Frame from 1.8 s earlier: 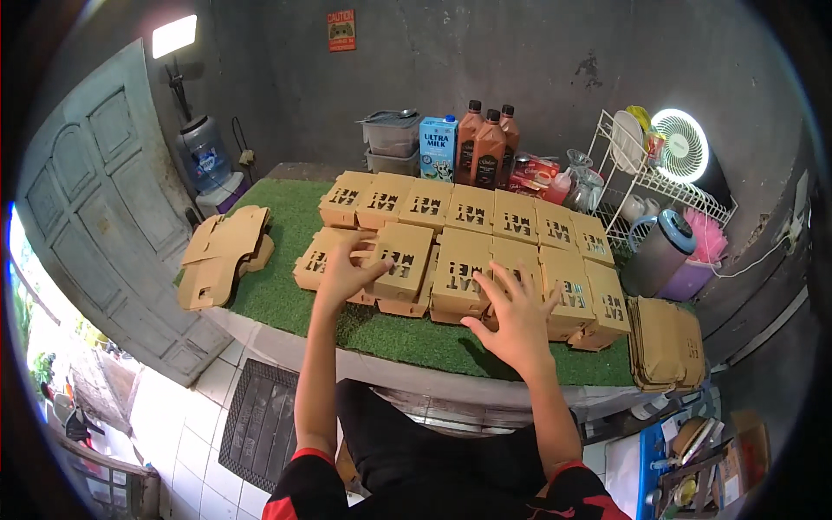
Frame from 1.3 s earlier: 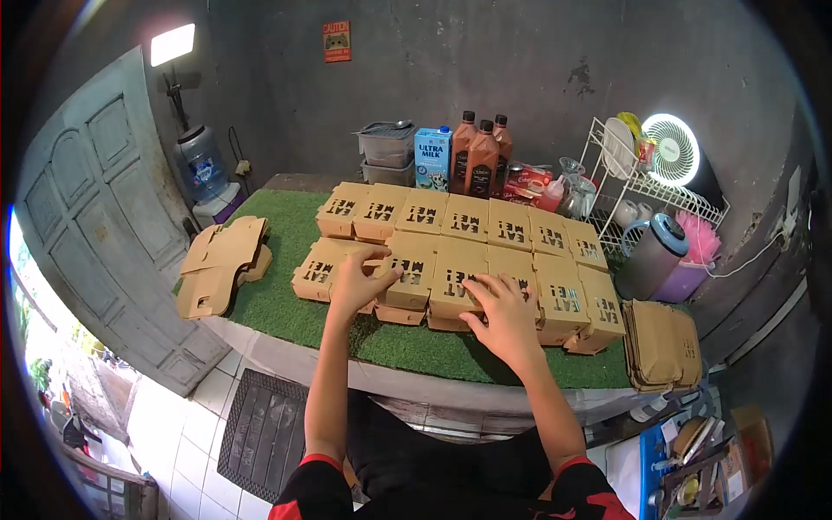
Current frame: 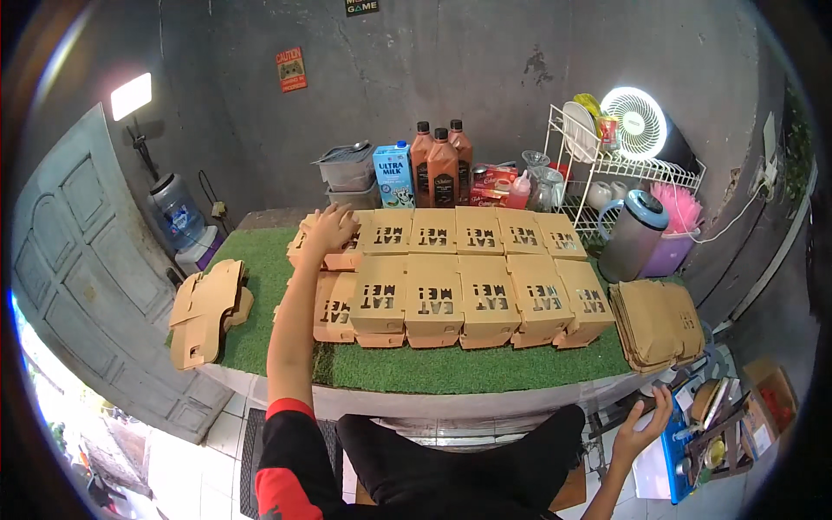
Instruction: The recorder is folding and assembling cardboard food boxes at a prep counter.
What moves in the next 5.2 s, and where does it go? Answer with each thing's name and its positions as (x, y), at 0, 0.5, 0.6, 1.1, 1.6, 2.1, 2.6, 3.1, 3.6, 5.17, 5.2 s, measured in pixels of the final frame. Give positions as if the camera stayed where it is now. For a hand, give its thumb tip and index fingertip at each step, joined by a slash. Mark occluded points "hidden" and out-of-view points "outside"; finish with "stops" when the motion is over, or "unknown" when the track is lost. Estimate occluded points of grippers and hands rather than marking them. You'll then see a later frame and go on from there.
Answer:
foldable brown cardboard box blank: (658, 321) (658, 321) (658, 321) (658, 321) (658, 321) (658, 321) (661, 315) (668, 309) (745, 279) (503, 465) (500, 464)
left hand: (355, 218)/(348, 206) (355, 220)/(351, 211) (353, 219)/(348, 210) (280, 251)/(268, 240) (271, 293)/(269, 284) (284, 384)/(283, 370) (488, 474)/(500, 461) (479, 456)/(486, 448) (528, 453)/(535, 445) (535, 430)/(544, 427) (531, 434)/(540, 430)
right hand: (643, 403)/(656, 392) (648, 405)/(659, 394) (646, 404)/(657, 392) (659, 378)/(684, 358) (648, 362)/(667, 343) (628, 348)/(640, 343) (636, 341)/(640, 344) (650, 335)/(652, 325) (761, 315)/(766, 303) (567, 433)/(568, 424) (565, 435)/(566, 427)

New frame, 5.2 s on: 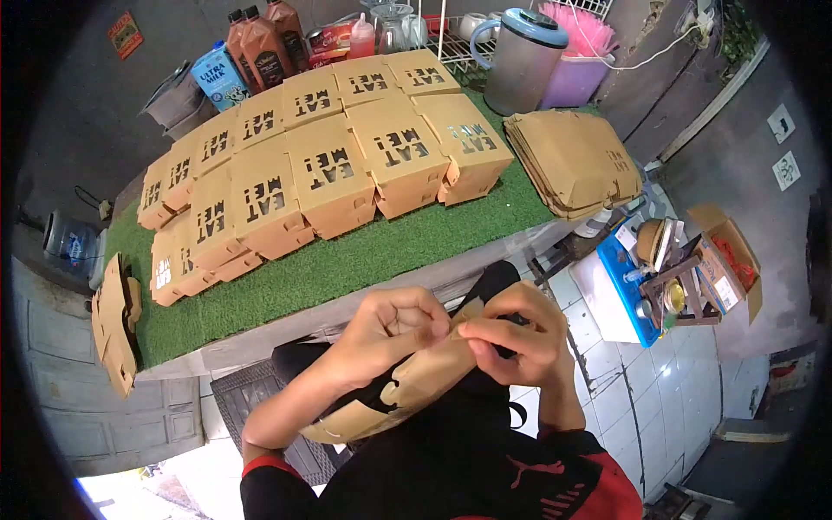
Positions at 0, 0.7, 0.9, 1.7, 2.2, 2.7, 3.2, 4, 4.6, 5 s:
foldable brown cardboard box blank: (411, 380) (421, 389) (422, 369) (472, 340) (465, 349) (468, 352) (440, 353) (247, 397) (217, 395) (209, 403)
left hand: (433, 336)/(443, 328) (425, 339)/(413, 298) (427, 318)/(415, 292) (479, 338)/(481, 319) (478, 337)/(477, 332) (489, 378)/(499, 354) (460, 400)/(472, 387) (318, 421)/(301, 391) (275, 393)/(272, 382) (277, 412)/(256, 402)
right hand: (478, 330)/(470, 325) (451, 363)/(452, 326) (443, 379)/(440, 348) (491, 333)/(503, 318) (494, 347)/(505, 295) (532, 309)/(505, 279) (483, 316)/(477, 302) (337, 425)/(330, 423) (276, 381)/(281, 366) (284, 409)/(268, 379)

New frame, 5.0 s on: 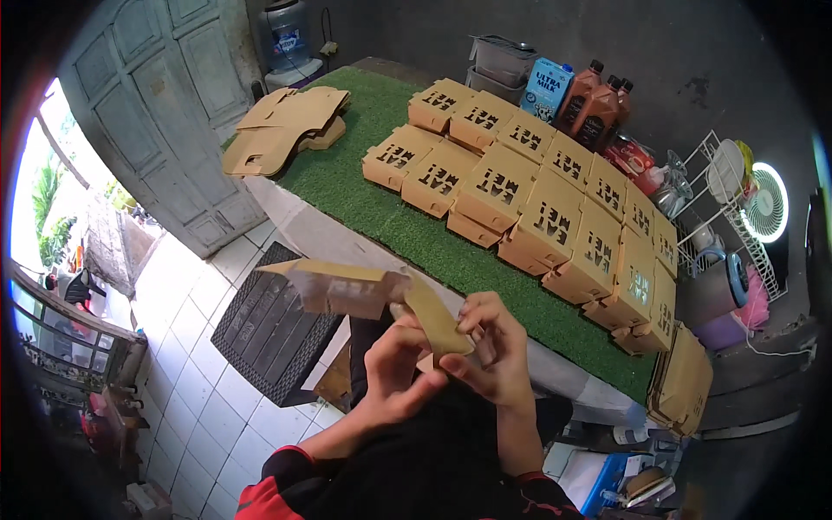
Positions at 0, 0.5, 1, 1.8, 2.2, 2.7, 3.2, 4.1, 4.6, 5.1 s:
foldable brown cardboard box blank: (387, 296) (368, 263) (396, 300) (411, 295) (405, 315) (393, 318) (422, 388) (421, 341) (409, 343) (403, 325)
left hand: (442, 363)/(429, 338) (430, 371)/(429, 329) (412, 315)/(423, 315) (431, 342)/(429, 298) (418, 343)/(429, 312) (446, 361)/(437, 341) (388, 322)/(412, 346) (447, 354)/(440, 352) (419, 356)/(426, 348) (430, 361)/(434, 355)
right hand: (438, 363)/(458, 334) (481, 313)/(464, 260) (446, 322)/(443, 312) (453, 311)/(452, 293) (444, 360)/(431, 329) (440, 345)/(439, 336) (443, 360)/(449, 358) (458, 346)/(464, 347) (437, 365)/(446, 359) (437, 375)/(459, 354)

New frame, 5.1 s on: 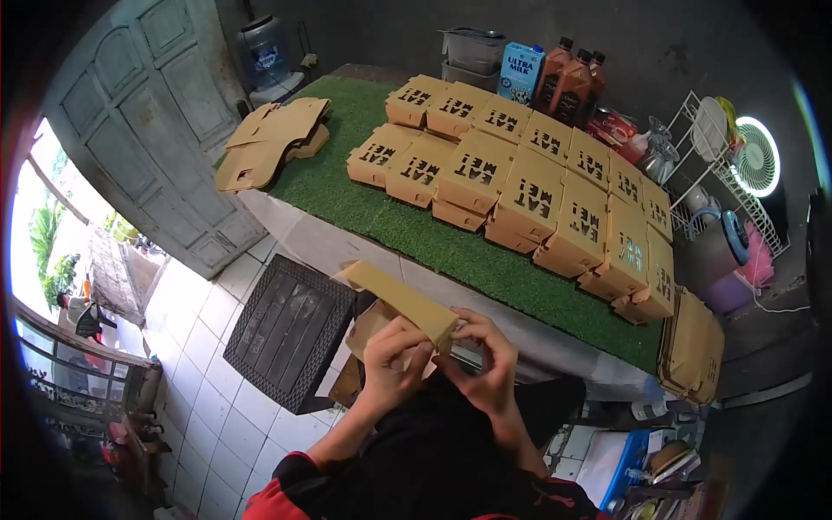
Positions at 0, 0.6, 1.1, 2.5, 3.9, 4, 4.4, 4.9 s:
foldable brown cardboard box blank: (397, 312) (380, 330) (375, 291) (399, 306) (362, 323) (365, 310) (371, 316) (360, 283)
left hand: (427, 345)/(430, 339) (398, 337)/(397, 320) (419, 345)/(423, 329) (426, 331)/(431, 330) (426, 336)/(423, 327) (427, 328)/(425, 315) (433, 320)/(422, 302) (382, 385)/(350, 353)
right hand: (434, 358)/(453, 335) (425, 365)/(444, 326) (434, 334)/(439, 300) (440, 320)/(445, 311) (430, 338)/(431, 306) (426, 344)/(430, 300) (435, 327)/(438, 297) (443, 289)/(439, 280)

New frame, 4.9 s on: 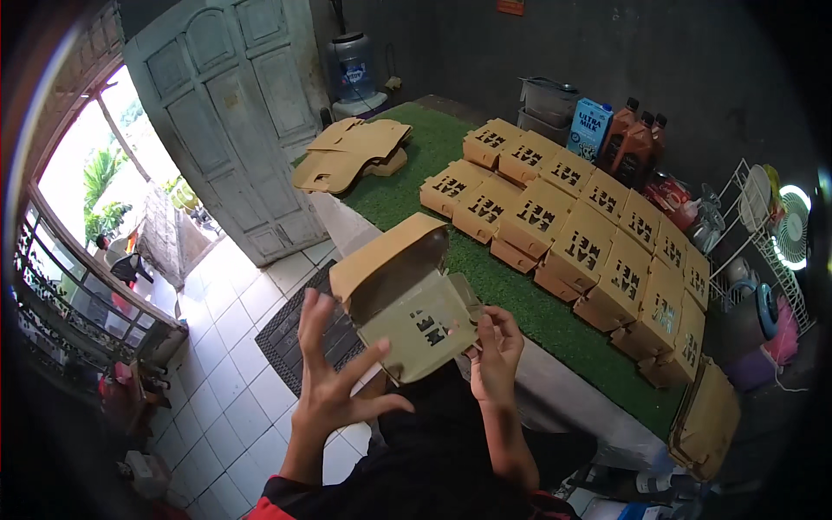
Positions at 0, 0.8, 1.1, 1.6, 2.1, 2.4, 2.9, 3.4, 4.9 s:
foldable brown cardboard box blank: (410, 299) (468, 337) (474, 313) (483, 324) (489, 373) (492, 375) (499, 356) (481, 339) (478, 184)
left hand: (409, 389)/(390, 351) (416, 348)/(391, 326) (424, 342)/(396, 297) (439, 360)/(416, 290) (438, 378)/(429, 337) (438, 386)/(433, 325) (433, 371)/(445, 315) (432, 332)/(443, 288) (460, 172)/(464, 172)
right hand: (483, 319)/(481, 310) (505, 346)/(536, 335) (488, 354)/(535, 300) (497, 369)/(545, 311) (522, 397)/(572, 368) (523, 426)/(570, 377) (544, 394)/(545, 334) (531, 354)/(531, 304) (510, 404)/(510, 391)

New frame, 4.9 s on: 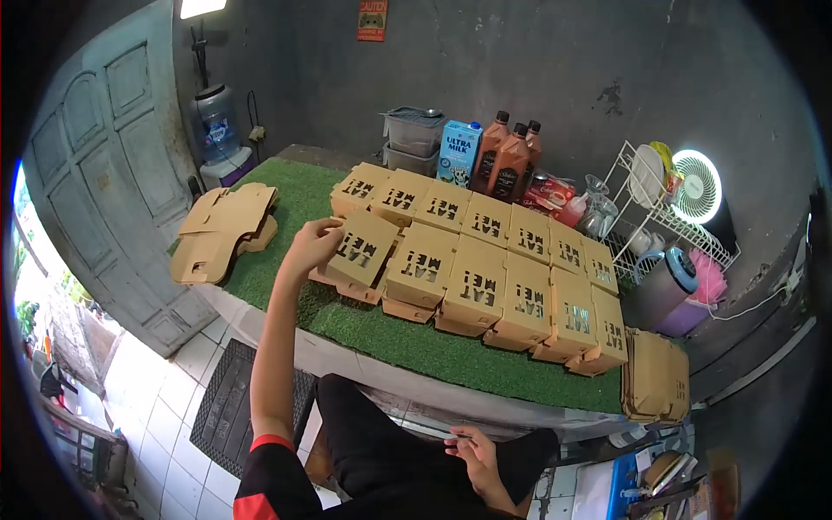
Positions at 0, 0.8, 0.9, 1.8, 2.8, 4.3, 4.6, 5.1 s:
foldable brown cardboard box blank: (359, 250) (368, 246) (370, 247) (377, 250) stops
foldable brown cardboard box blank: (658, 376) (658, 376) (658, 376) (658, 376) (662, 375) (661, 404) (653, 440) (626, 444)
left hand: (337, 232)/(341, 228) (346, 222)/(344, 221) (341, 221)/(338, 220) (270, 269)/(257, 252) (488, 441)/(502, 416) (656, 428)/(664, 414) (649, 441)/(652, 439) (650, 422)/(648, 427)
right hand: (458, 441)/(452, 429) (471, 440)/(465, 429) (471, 440)/(466, 430) (631, 414)/(646, 409) (647, 398)/(652, 393) (658, 471)/(662, 476) (597, 488)/(634, 475) (600, 499)/(628, 484)

